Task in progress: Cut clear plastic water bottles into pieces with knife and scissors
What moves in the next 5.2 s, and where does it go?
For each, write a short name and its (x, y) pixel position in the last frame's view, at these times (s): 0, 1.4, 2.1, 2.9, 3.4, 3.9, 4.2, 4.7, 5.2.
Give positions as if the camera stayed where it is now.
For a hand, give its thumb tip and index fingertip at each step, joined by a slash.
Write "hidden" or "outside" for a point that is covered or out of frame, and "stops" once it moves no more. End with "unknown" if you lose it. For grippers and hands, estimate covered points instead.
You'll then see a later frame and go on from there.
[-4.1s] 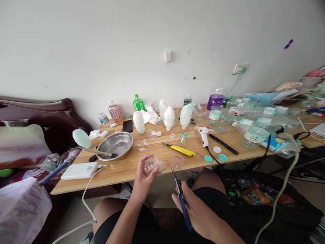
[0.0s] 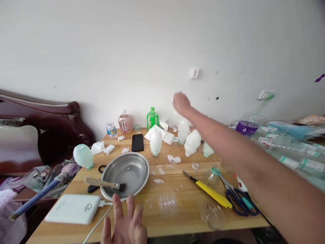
clear ribbed plastic bottle section: (168, 202) (168, 202) (160, 197) outside outside outside outside outside outside
small white tissue: (174, 101) outside outside (205, 221) (196, 206) (169, 218) (197, 221) outside outside
left hand: (110, 215)/(115, 187) outside (177, 218)/(170, 193) outside outside outside outside/(127, 243) outside outside
right hand: (175, 98)/(178, 101) outside outside outside/(195, 219) (185, 222)/(185, 207) (176, 237)/(166, 227) (212, 243)/(194, 234) outside outside

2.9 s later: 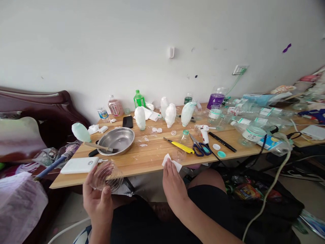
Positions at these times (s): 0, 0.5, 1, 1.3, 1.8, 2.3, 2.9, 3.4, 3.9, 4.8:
clear ribbed plastic bottle section: (108, 176) (109, 179) (109, 181) (121, 178) (153, 186) (163, 188) (171, 191) (172, 203) (170, 194) (165, 179)
small white tissue: (171, 162) (165, 155) (145, 163) (164, 163) (157, 185) (166, 189) (172, 198) hidden hidden (167, 180)
left hand: (109, 183)/(96, 167) (108, 188)/(98, 169) (110, 187)/(100, 170) (129, 184)/(112, 166) (158, 194)/(159, 172) (163, 194)/(172, 174) (168, 187)/(176, 173) (177, 212)/(178, 192) (180, 197)/(189, 187) (157, 171)/(171, 170)
right hand: (170, 175)/(165, 163) (156, 163)/(159, 157) (149, 171)/(144, 169) (173, 172)/(162, 169) (166, 192)/(162, 189) (167, 197)/(164, 190) (172, 196)/(167, 194) (179, 211)/(173, 208) unknown

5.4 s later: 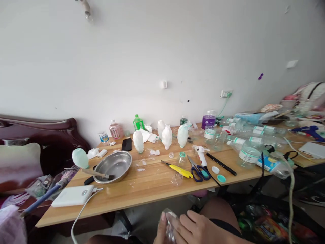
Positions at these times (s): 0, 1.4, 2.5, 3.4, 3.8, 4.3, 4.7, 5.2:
clear ribbed plastic bottle section: (170, 225) (168, 215) outside outside (154, 232) (153, 219) (158, 234) (154, 227)
small white tissue: hidden (167, 212) outside outside (176, 208) (167, 234) (160, 216) (160, 215)
left hand: (162, 205)/(171, 212) (160, 201)/(173, 204) outside/(161, 218) (159, 231)/(172, 230) outside/(157, 205) (166, 236)/(156, 203) outside/(159, 201) outside/(160, 209)
right hand: (178, 230)/(175, 226) (174, 228)/(170, 224) outside outside (191, 210)/(186, 206) (174, 221)/(171, 223) (164, 209)/(164, 208) (163, 222)/(161, 212)

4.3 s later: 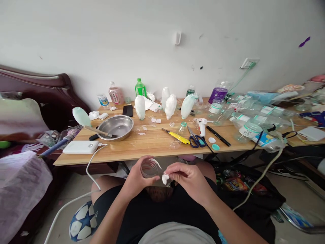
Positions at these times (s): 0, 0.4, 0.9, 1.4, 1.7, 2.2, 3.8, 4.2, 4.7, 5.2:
clear ribbed plastic bottle section: (151, 169) (155, 179) (152, 175) (154, 180) (121, 181) (142, 174) (141, 146) (147, 141) (149, 137) (148, 137)
small white tissue: (165, 178) (159, 166) (158, 166) (167, 178) (170, 167) hidden (151, 170) stops
left hand: (161, 181)/(154, 159) (163, 199)/(157, 158) (160, 186)/(157, 163) (160, 191)/(156, 167) (126, 177)/(122, 168) (149, 175)/(141, 162) (143, 152)/(137, 139) (151, 146)/(148, 133) (153, 142)/(150, 131) (151, 139)/(144, 126)
right hand: (170, 171)/(167, 173) (162, 162)/(161, 162) (160, 172)/(158, 165) (173, 174)/(174, 173) (174, 182)/(171, 179) (165, 181)/(161, 177) (167, 174)/(166, 168) (201, 172)/(195, 165) (207, 141)/(206, 141) (196, 139)/(195, 140)

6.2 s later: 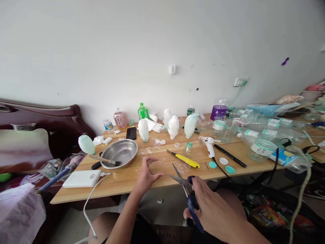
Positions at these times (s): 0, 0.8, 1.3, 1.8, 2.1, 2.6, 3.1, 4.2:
blue-handled scissors: (187, 188) (177, 177) (174, 179) (174, 181) (174, 181) (176, 181) (183, 179) (214, 221)
right hand: (190, 204)/(187, 186) (178, 183)/(184, 181) (176, 184)/(182, 187) (175, 186)/(182, 191) (177, 186)/(184, 192) (179, 186)/(184, 192) (183, 190)/(187, 183) (222, 230)/(200, 211)

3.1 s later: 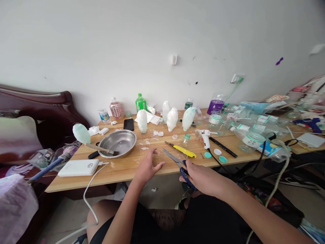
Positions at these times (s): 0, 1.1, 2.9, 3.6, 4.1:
blue-handled scissors: (182, 167) (209, 203) (168, 166) (171, 166) (175, 167)
left hand: (163, 163)/(157, 149) (163, 163)/(152, 145) (158, 161)/(149, 153) stops
right hand: (182, 178)/(186, 171) (216, 211)/(197, 196) (166, 171)/(175, 172) (169, 169)/(177, 171) (171, 176)/(180, 174)

